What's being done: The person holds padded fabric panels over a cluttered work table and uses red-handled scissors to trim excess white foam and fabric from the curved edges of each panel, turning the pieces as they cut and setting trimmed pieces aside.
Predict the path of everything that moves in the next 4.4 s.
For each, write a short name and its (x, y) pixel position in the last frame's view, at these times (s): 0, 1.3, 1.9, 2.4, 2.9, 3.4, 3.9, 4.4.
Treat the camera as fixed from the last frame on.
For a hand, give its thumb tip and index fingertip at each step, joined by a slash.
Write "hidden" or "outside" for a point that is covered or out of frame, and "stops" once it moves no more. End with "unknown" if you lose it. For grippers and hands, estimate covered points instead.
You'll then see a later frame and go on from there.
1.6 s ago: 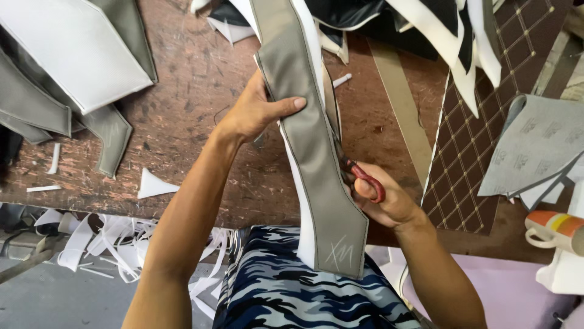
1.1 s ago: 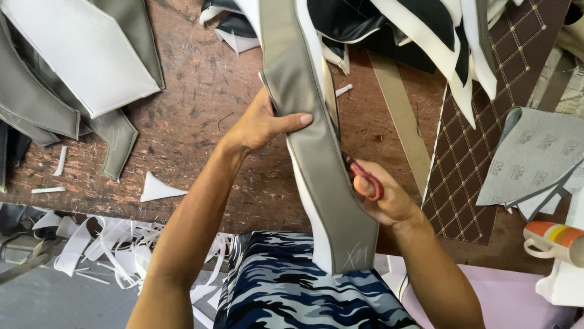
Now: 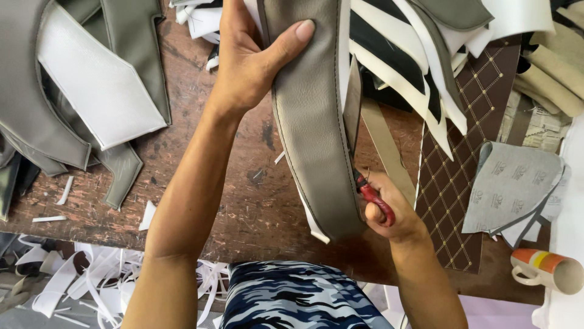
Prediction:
red-handled scissors: (358, 174) (358, 181) (351, 182) (363, 170) (361, 173) (363, 171) (365, 169) (374, 160)
long curved gray padded panel: (308, 110) (325, 117) (315, 113) (327, 134) (329, 134) (330, 139) (334, 146) (339, 161)
left hand: (306, 32)/outside (323, 73)/outside (309, 32)/outside (324, 71)/(322, 46) (323, 73)/(323, 56) (327, 87)/(326, 61) (331, 105)/(330, 74) (337, 133)/(336, 111)
right hand: (365, 211)/(342, 165) (353, 223)/(325, 184) (361, 229)/(320, 193) (371, 218)/(342, 181) (365, 224)/(339, 189) (368, 222)/(341, 197) (363, 213)/(336, 178) (370, 213)/(341, 180)

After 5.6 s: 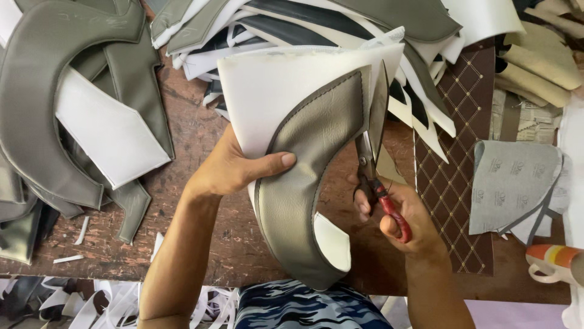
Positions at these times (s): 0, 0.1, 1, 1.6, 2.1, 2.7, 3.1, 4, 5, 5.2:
red-handled scissors: (369, 166) (369, 167) (368, 157) (399, 138) (405, 151) (354, 190) (371, 192) (369, 205) stops
long curved gray padded panel: (290, 187) (291, 188) (286, 186) (313, 145) (295, 101) (237, 54) (249, 70) (257, 81) (281, 88) (281, 86)
left hand: (289, 160)/(293, 121) (290, 162)/(293, 123) (291, 158)/(291, 108) (361, 191)/(359, 199) (293, 109)/(317, 106) (278, 57)/(271, 40) (277, 76)/(270, 56) (286, 89)/(281, 68) (311, 124)/(312, 96) (316, 127)/(317, 94)
right hand: (392, 226)/(354, 182) (394, 227)/(355, 182) (376, 220)/(353, 181) (383, 191)/(387, 156) (374, 213)/(381, 172) (368, 248)/(338, 211) (397, 254)/(353, 210) (406, 267)/(353, 226) (397, 266)/(351, 228) (391, 266)/(349, 227)

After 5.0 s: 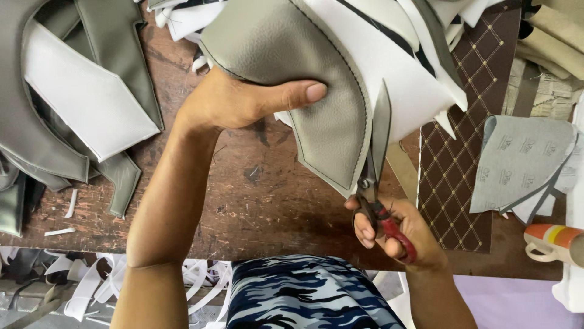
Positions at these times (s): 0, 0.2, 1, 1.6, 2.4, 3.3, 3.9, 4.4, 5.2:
red-handled scissors: (369, 186) (368, 184) (365, 191) (360, 194) (342, 199) (344, 201) (340, 204) (343, 201) (333, 198)
long curved gray padded panel: (278, 50) (278, 48) (295, 75) (302, 93) (288, 105) (302, 129) (298, 117) (301, 117) (303, 140)
left hand: (312, 93)/(313, 61) (317, 97)/(319, 58) (325, 147)/(360, 46) (307, 159)/(345, 80) (299, 134)/(305, 102) (306, 179)/(320, 147) (296, 136)/(294, 77) (298, 148)/(301, 81) (265, 88)/(319, 94)
right hand: (397, 247)/(351, 206) (391, 246)/(349, 205) (391, 256)/(349, 212) (381, 255)/(347, 221) (370, 255)/(328, 222) (370, 250)/(335, 223) (366, 258)/(338, 242) (361, 259)/(340, 237) (336, 253)/(327, 224)

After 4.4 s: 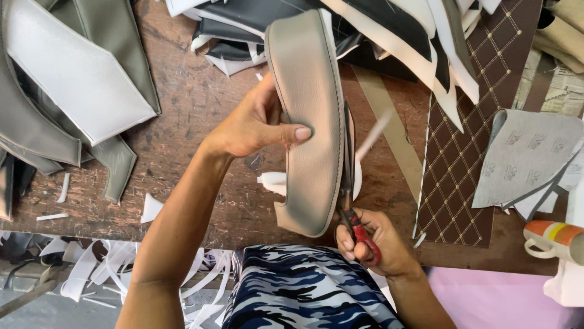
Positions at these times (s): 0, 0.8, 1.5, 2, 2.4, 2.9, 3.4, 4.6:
red-handled scissors: (347, 194) (336, 190) (354, 184) (360, 177) (363, 180) (369, 176) (376, 162) (394, 123)
long curved gray padded panel: (308, 105) (308, 129) (329, 97) (337, 100) (342, 107) (349, 114) (350, 128) (349, 149)
left hand: (304, 138)/(309, 67) (271, 73)/(326, 81) (335, 127)/(330, 42) (339, 147)/(349, 65) (340, 155)/(355, 72) (357, 103)/(345, 16) (355, 131)/(353, 52) (355, 130)/(339, 62)
right hand: (363, 253)/(342, 230) (337, 246)/(329, 216) (364, 243)/(342, 219) (364, 232)/(339, 203) (364, 237)/(342, 208) (362, 232)/(343, 202) (373, 219)/(343, 181) (392, 189)/(360, 133)

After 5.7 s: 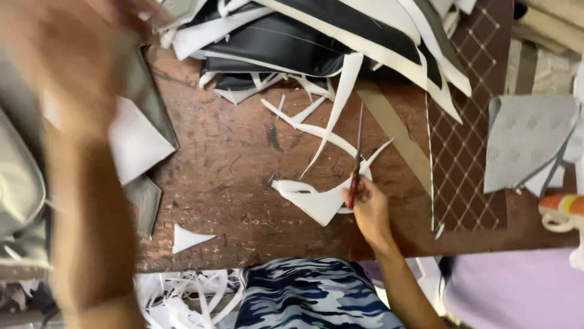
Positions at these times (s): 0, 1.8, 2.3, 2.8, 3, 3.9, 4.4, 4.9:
red-handled scissors: (357, 164) (216, 173) (317, 156) (350, 212) (303, 191) (348, 197) (345, 184) (330, 190)
black padded panel with white foam edge: hidden hidden hidden outside outside (335, 43) (314, 47) (285, 60)
long curved white foam strip: (336, 142) (300, 232) (258, 206) (258, 206) (196, 196) (147, 215) stops
triangular white foam offcut: (319, 204) (263, 216) (321, 234) (312, 223) (269, 216) (207, 267) stops
right hand: (343, 190)/(348, 180) (235, 192)/(238, 173) (313, 181)/(310, 170) (332, 233)/(347, 214) (288, 210)/(289, 197) (345, 222)/(336, 214) (338, 219)/(333, 192) (330, 235)/(313, 192)

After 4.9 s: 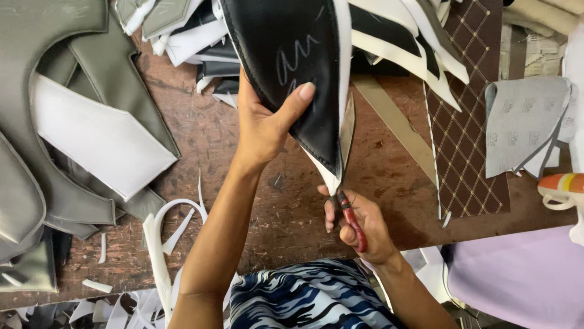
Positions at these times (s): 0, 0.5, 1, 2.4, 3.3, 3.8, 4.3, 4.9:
red-handled scissors: (340, 187) (340, 187) (340, 185) (359, 182) (367, 167) (368, 135) (388, 118) (352, 171)
black padded panel with white foam edge: (290, 59) (289, 64) (291, 70) (283, 99) (311, 109) (312, 142) (311, 150) (249, 62)
left hand: (308, 89)/(281, 54) (308, 97)/(284, 60) (301, 108)/(280, 62) (308, 114)/(303, 74) (285, 111)/(282, 103) (303, 133)/(285, 131) (279, 174)/(276, 157) (234, 67)/(228, 50)
right hand: (347, 233)/(322, 191) (339, 232)/(323, 195) (331, 223)/(323, 198) (337, 220)/(343, 195) (350, 198)/(350, 179) (355, 186)/(344, 172) (355, 181)/(360, 143) (352, 233)/(334, 171)

